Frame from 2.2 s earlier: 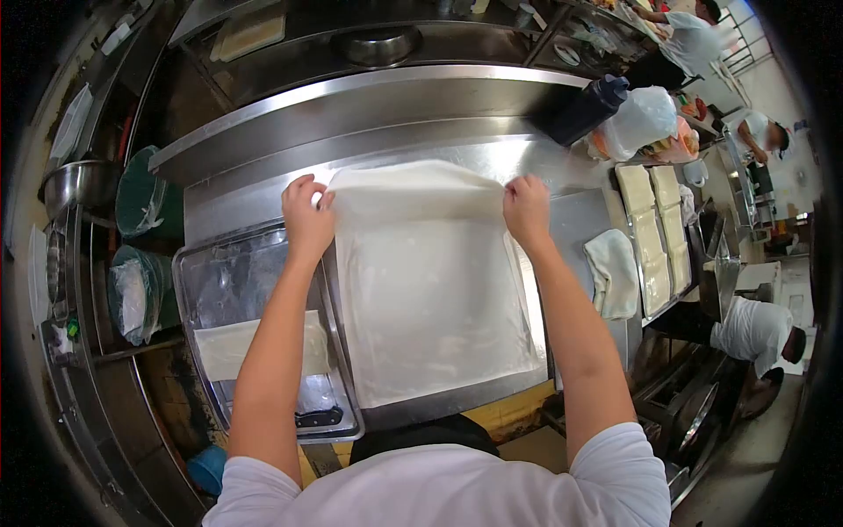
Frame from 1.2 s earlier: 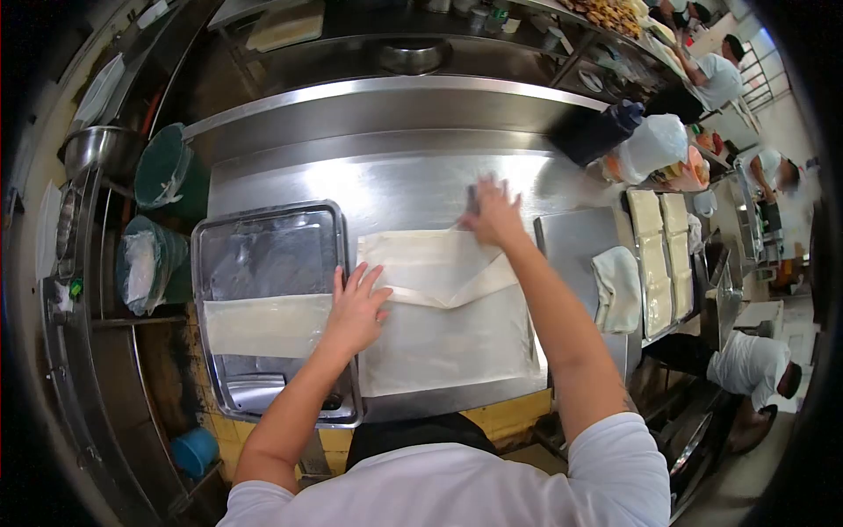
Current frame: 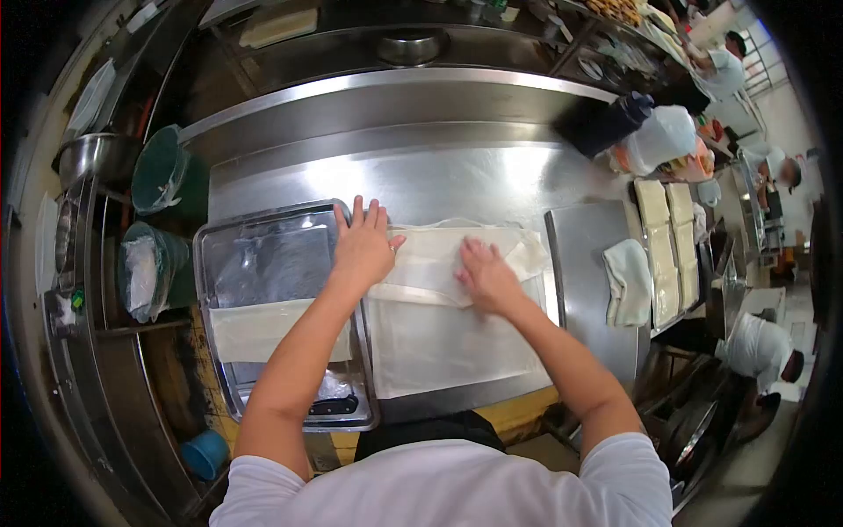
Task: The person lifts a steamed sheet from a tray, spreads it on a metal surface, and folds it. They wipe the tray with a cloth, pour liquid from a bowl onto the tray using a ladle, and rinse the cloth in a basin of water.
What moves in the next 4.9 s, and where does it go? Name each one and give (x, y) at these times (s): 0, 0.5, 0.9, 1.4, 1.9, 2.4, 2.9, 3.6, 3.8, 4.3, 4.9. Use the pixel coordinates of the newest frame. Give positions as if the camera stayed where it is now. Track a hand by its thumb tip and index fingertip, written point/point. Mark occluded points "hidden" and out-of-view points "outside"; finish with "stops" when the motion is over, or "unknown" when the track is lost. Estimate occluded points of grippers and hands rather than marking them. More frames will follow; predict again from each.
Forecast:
white steaming cloth: (450, 296) (456, 297) (457, 294) (463, 288) (465, 295) (463, 309) (473, 360) (487, 382) (487, 382) (487, 382) hidden
left hand: (398, 237)/(381, 207) (406, 197)/(379, 168) (417, 304)/(417, 286) (416, 301)/(413, 296) (405, 310)/(408, 304) (406, 357)/(406, 352) (467, 454)/(461, 435) (506, 520)/(513, 510) outside outside outside
right hand: (462, 269)/(469, 240) (514, 245)/(528, 225) (497, 275)/(510, 246) (538, 291)/(534, 279) (526, 237)/(546, 212) (552, 311)/(549, 303) (545, 442)/(550, 428) outside/(515, 525) outside outside outside

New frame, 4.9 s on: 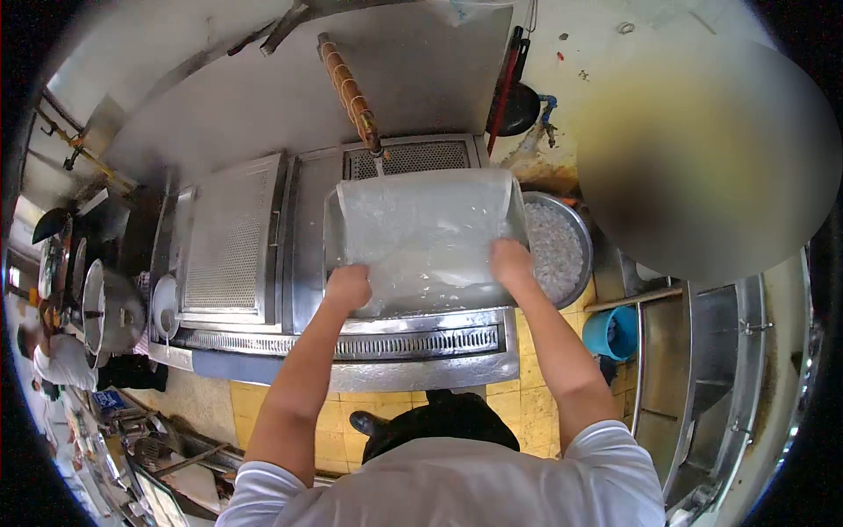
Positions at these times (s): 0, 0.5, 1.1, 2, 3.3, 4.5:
wet white steaming cloth: (428, 237) (427, 250) (422, 255) (95, 296) (185, 313) (224, 258)
left hand: (362, 285)/(362, 280) (373, 225)/(375, 215) (348, 226)/(346, 224) (35, 264)/(41, 252) (151, 287)/(152, 282) (180, 208)/(180, 206)
right hand: (497, 251)/(500, 253) (482, 202)/(486, 198) (513, 207)/(512, 204) (145, 6)/outside (227, 282)/(231, 281) (283, 183)/(290, 180)

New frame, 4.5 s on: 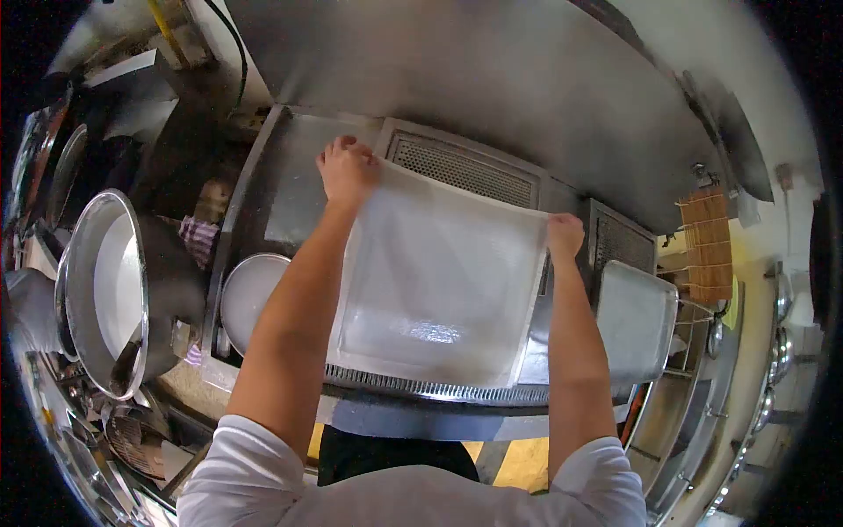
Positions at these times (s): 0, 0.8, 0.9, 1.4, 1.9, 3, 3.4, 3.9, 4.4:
left hand: (369, 159)/(368, 154) (366, 179)/(377, 154) (367, 185)/(376, 160) (364, 182)/(377, 159) (347, 360)/(352, 346) (389, 406)/(390, 394) (335, 426)/(334, 414) (319, 454)/(315, 442) (343, 464)/(343, 451)
right hand: (551, 215)/(556, 216) (392, 195)/(401, 173) (378, 181)/(376, 162) (336, 365)/(339, 349) (449, 374)/(452, 369) (518, 302)/(546, 264) (479, 333)/(489, 313) (401, 347)/(415, 357) (453, 390)/(463, 386)

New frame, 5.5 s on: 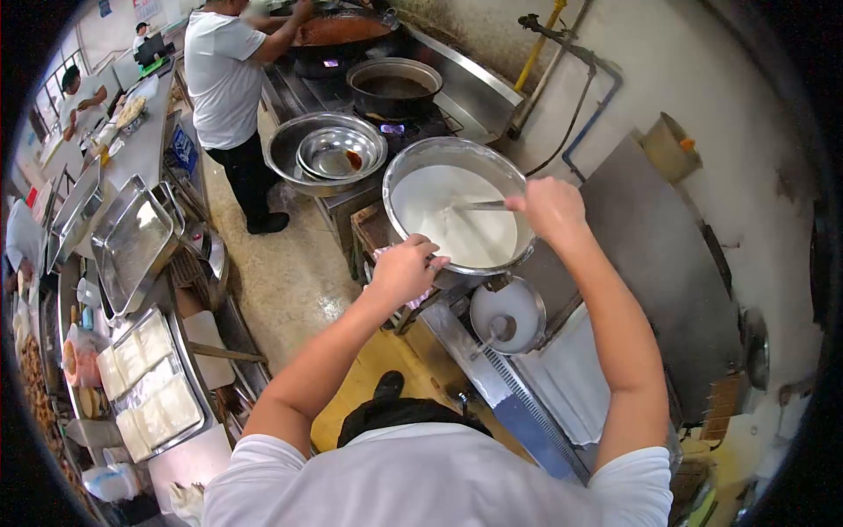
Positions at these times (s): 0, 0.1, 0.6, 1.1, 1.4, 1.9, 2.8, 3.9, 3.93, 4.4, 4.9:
long metal ladle with wooden handle: (485, 206) (491, 217) (515, 253) (497, 238) (523, 249) (484, 236) (505, 237) (513, 256) (507, 259) (498, 253) (515, 247)
right hand: (515, 201)/(531, 205) (516, 232)/(525, 229) (557, 265)/(562, 263) (530, 274)/(531, 260) (561, 254)/(563, 253) (518, 281)/(516, 261) (536, 273)/(536, 270) (539, 262)/(553, 265) (535, 264)/(547, 269) (531, 281)/(532, 296) (543, 329)/(540, 320)

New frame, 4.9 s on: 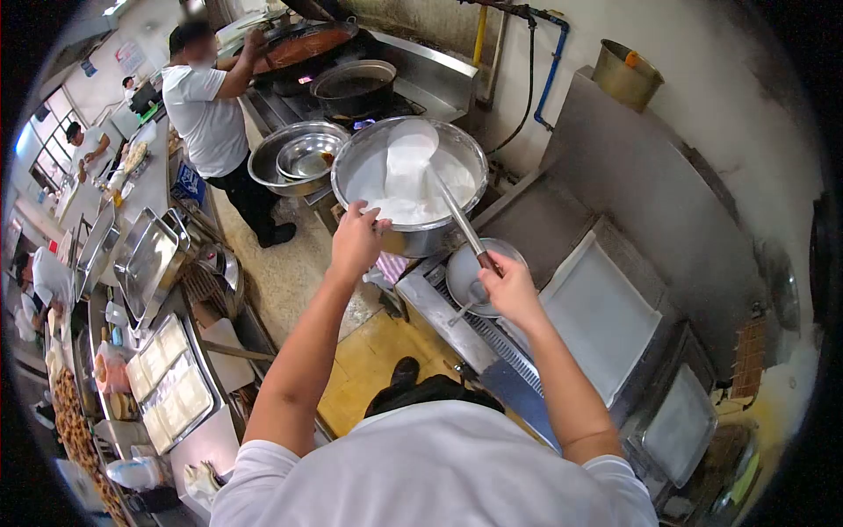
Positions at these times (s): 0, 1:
long metal ladle with wooden handle: (448, 198) (435, 128)
left hand: (385, 223)/(379, 211) (451, 131)/(459, 127)
right hand: (482, 270)/(480, 264) (460, 301)/(465, 307)

